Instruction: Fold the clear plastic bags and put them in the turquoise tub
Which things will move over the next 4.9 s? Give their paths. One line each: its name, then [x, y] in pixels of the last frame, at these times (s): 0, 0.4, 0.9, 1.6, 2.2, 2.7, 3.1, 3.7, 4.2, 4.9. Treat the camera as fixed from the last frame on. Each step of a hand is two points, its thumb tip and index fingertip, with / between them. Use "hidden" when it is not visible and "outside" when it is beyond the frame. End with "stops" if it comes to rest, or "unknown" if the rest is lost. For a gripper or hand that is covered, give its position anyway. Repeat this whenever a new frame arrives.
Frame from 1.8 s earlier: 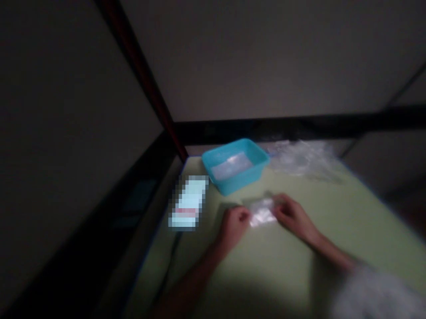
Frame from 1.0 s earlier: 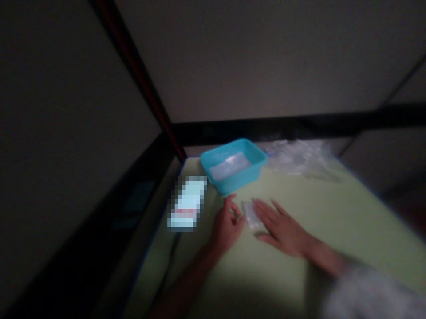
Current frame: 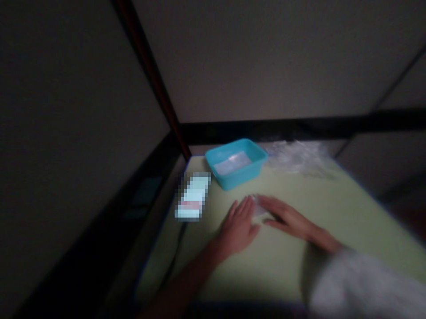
small folded clear plastic bag: [257, 207] [257, 206] [268, 200] [263, 149] [271, 163] [258, 179] [255, 182] [255, 184] [251, 181] [228, 170]
turquoise plastic tub: [236, 163] [236, 163] [236, 163] [235, 163] [269, 170] [278, 179] [280, 181] [279, 181] [274, 178] [237, 166]
left hand: [259, 227]/[257, 204] [255, 223]/[258, 203] [259, 208]/[260, 215] [222, 169]/[219, 175] [235, 186]/[231, 188] [245, 193]/[241, 194] [247, 194]/[242, 195] [247, 194]/[241, 195] [242, 191]/[237, 193] [225, 177]/[219, 181]
right hand: [266, 226]/[256, 206] [271, 213]/[265, 213] [273, 205]/[272, 190] [268, 151]/[273, 150] [283, 158]/[282, 158] [266, 179]/[260, 178] [258, 183]/[251, 180] [259, 183]/[252, 187] [269, 177]/[256, 179] [301, 164]/[308, 158]

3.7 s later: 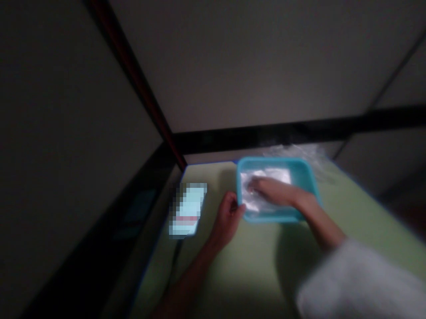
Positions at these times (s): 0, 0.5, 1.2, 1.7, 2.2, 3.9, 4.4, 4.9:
small folded clear plastic bag: [253, 193] [249, 190] [225, 180] [224, 173] stops
turquoise plastic tub: [278, 190] [272, 186] [234, 175] [233, 169] stops
large clear plastic bag: hidden hidden [297, 161] [295, 158] [292, 187] [273, 250] [266, 256] [277, 261]
left hand: [245, 205]/[239, 206] [240, 201]/[235, 203] [222, 187]/[216, 190] [218, 186]/[213, 186] [240, 197]/[241, 198] [253, 206]/[249, 202] [271, 222]/[258, 222] [273, 228]/[264, 220]
right hand: [258, 191]/[251, 196] [268, 185]/[254, 188] [300, 168]/[307, 161] [318, 148]/[314, 147] [275, 213]/[271, 219] [286, 223]/[275, 208] [266, 227]/[261, 220] [274, 211]/[281, 216]

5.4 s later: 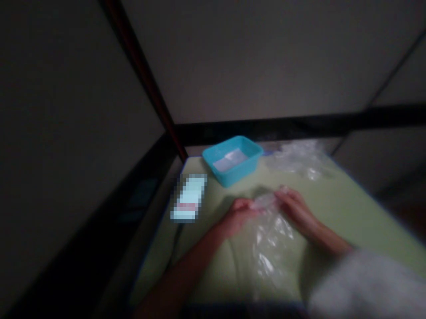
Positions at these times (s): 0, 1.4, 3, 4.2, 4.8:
large clear plastic bag: [270, 242] [263, 231] [263, 226] [262, 221] [265, 226]
left hand: [259, 212]/[252, 214] [262, 241]/[270, 217] [250, 232]/[253, 209] [235, 196]/[241, 195] [240, 207]/[244, 196]
right hand: [276, 191]/[282, 201] [289, 186]/[286, 188] [286, 195]/[287, 196] [281, 179]/[274, 186] [277, 202]/[269, 195]

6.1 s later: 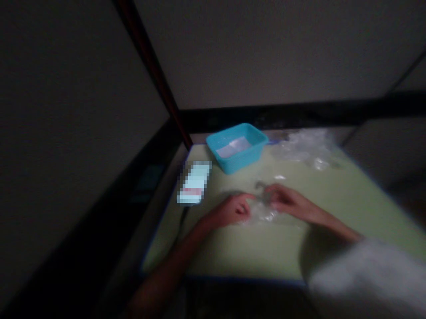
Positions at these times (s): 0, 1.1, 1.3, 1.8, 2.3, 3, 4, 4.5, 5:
large clear plastic bag: [266, 200] [265, 203] [265, 203] [265, 203] [264, 203] [262, 204] [255, 223] stops
left hand: [250, 221]/[256, 202] [246, 244]/[240, 213] [246, 246]/[241, 214] [252, 217]/[254, 201] [256, 205]/[261, 199] [257, 207]/[258, 186] [267, 273]/[276, 253] [246, 221]/[248, 196] [254, 227]/[260, 201]
right hand: [270, 208]/[266, 196] [267, 245]/[265, 211] [269, 247]/[265, 213] [281, 177]/[281, 178] [278, 172]/[279, 175] [266, 213]/[259, 185] [255, 215]/[241, 198] [270, 236]/[261, 202] [280, 260]/[263, 221]

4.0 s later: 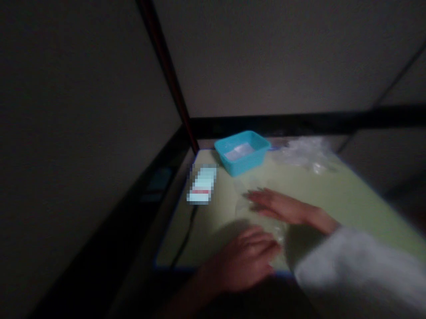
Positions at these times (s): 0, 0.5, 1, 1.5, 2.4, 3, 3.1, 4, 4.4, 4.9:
left hand: [272, 266]/[280, 248] [250, 221]/[252, 197] [258, 227]/[263, 202] [255, 198]/[259, 184] [265, 217]/[273, 194] [283, 279]/[297, 252] [284, 283]/[296, 253] [249, 228]/[259, 213] [245, 227]/[252, 217] [244, 256]/[252, 215]
right hand: [260, 214]/[245, 198] [274, 235]/[264, 203] [283, 256]/[266, 219] [276, 266]/[255, 224] [281, 208]/[271, 191] [283, 225]/[268, 206] [284, 221]/[269, 204] [296, 244]/[292, 246] [304, 282]/[295, 274] [297, 231]/[287, 230]

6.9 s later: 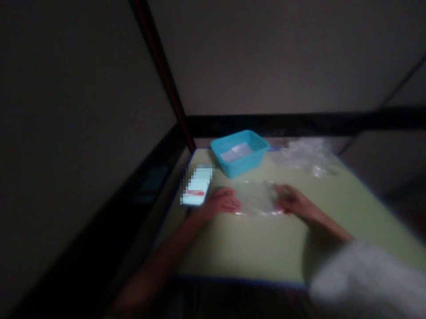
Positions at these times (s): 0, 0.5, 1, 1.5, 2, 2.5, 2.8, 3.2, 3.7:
left hand: [236, 195]/[235, 194] [238, 217]/[235, 196] [237, 219]/[233, 193] [256, 210]/[256, 191] [260, 219]/[252, 191] [255, 230]/[253, 200] [254, 237]/[255, 206] [254, 236]/[256, 205] [243, 228]/[248, 206]
right hand: [279, 204]/[277, 192] [278, 205]/[278, 193] [277, 203]/[276, 193] [261, 206]/[257, 189] [261, 208]/[257, 188] [275, 215]/[265, 192] [279, 232]/[270, 204] [279, 230]/[268, 206] [282, 214]/[278, 216]

